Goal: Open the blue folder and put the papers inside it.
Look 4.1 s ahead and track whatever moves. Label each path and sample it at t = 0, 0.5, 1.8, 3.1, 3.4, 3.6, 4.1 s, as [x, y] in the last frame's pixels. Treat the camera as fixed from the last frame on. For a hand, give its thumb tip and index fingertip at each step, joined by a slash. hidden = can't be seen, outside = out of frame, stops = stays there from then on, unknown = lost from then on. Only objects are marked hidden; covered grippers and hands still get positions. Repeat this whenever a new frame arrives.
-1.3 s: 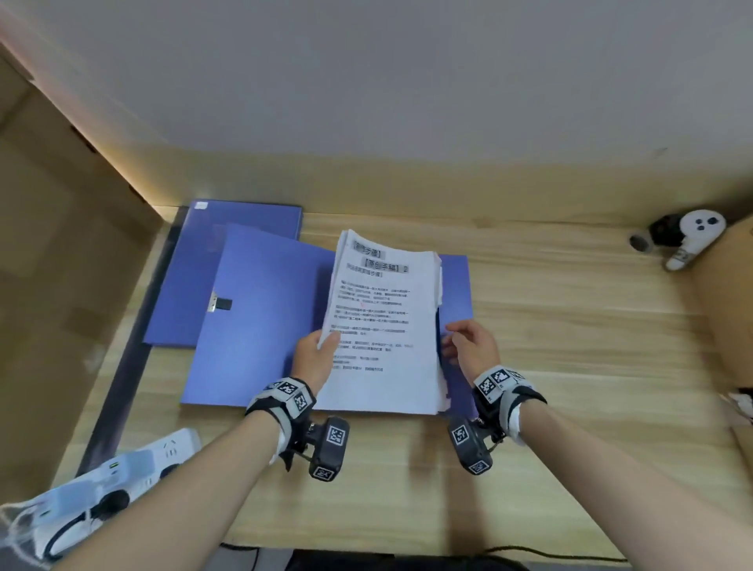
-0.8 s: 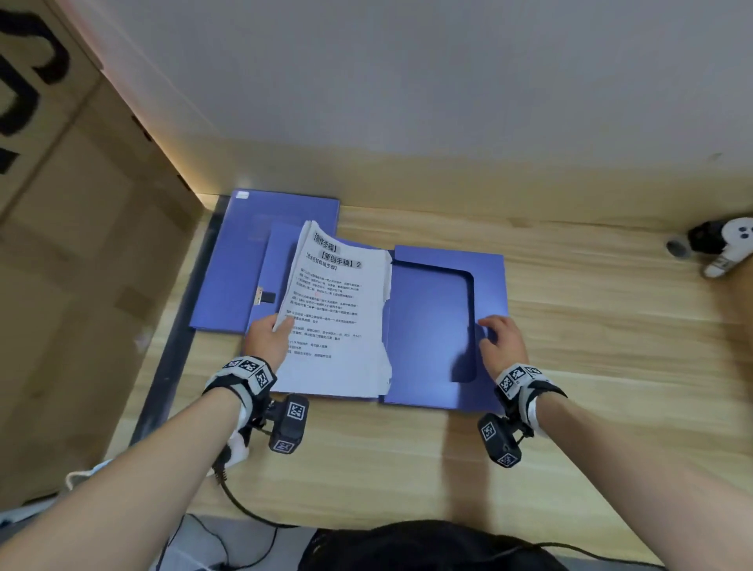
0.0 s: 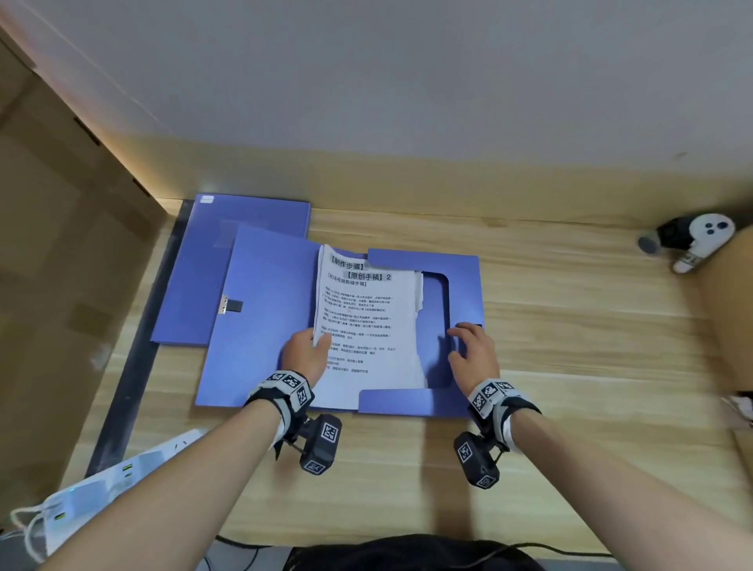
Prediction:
stack of printed white papers: [369, 327] [395, 332] [409, 333] [422, 317] stops
blue box folder: [339, 326] [343, 324] [358, 328] [353, 336] [363, 336] [382, 337] [455, 342]
left hand: [327, 332]/[329, 339] [363, 340]/[366, 340] [414, 344]/[387, 325] [243, 353]/[230, 340] [245, 345]/[242, 327] [273, 340]/[282, 323] [460, 328]/[435, 307]
right hand: [458, 356]/[448, 334] [436, 355]/[435, 328] [465, 355]/[483, 319] [386, 384]/[370, 371] [395, 386]/[378, 362] [426, 381]/[413, 355] [493, 346]/[483, 330]

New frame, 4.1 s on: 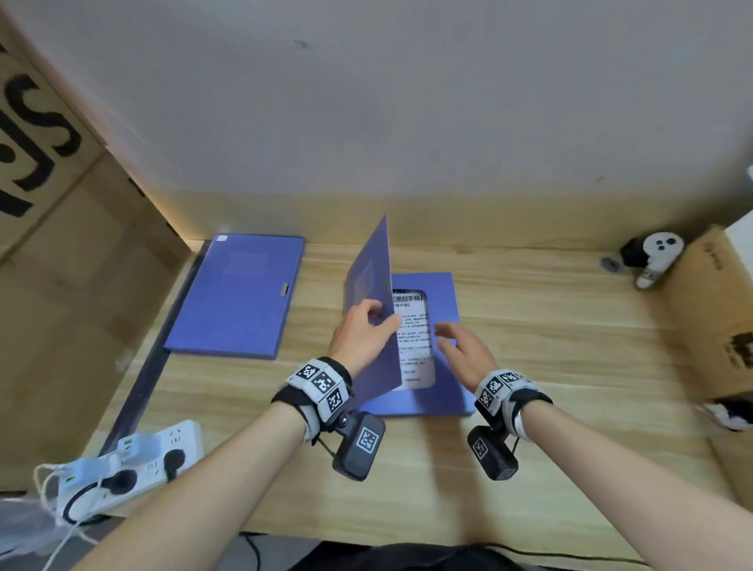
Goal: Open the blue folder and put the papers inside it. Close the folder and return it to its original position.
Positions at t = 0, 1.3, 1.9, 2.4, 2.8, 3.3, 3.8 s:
blue box folder: [402, 336] [410, 345] [380, 343] [297, 296] [242, 276] [237, 288] [234, 286]
left hand: [396, 316]/[381, 304] [382, 352]/[358, 346] [331, 359]/[330, 330] [251, 304]/[253, 283] [197, 275]/[201, 262] [196, 288]/[187, 277] [198, 281]/[175, 269]
right hand: [439, 340]/[434, 329] [453, 345]/[456, 348] [437, 339]/[431, 335] [354, 302]/[350, 288] [282, 292]/[284, 278] [267, 305]/[280, 279] [260, 307]/[283, 287]

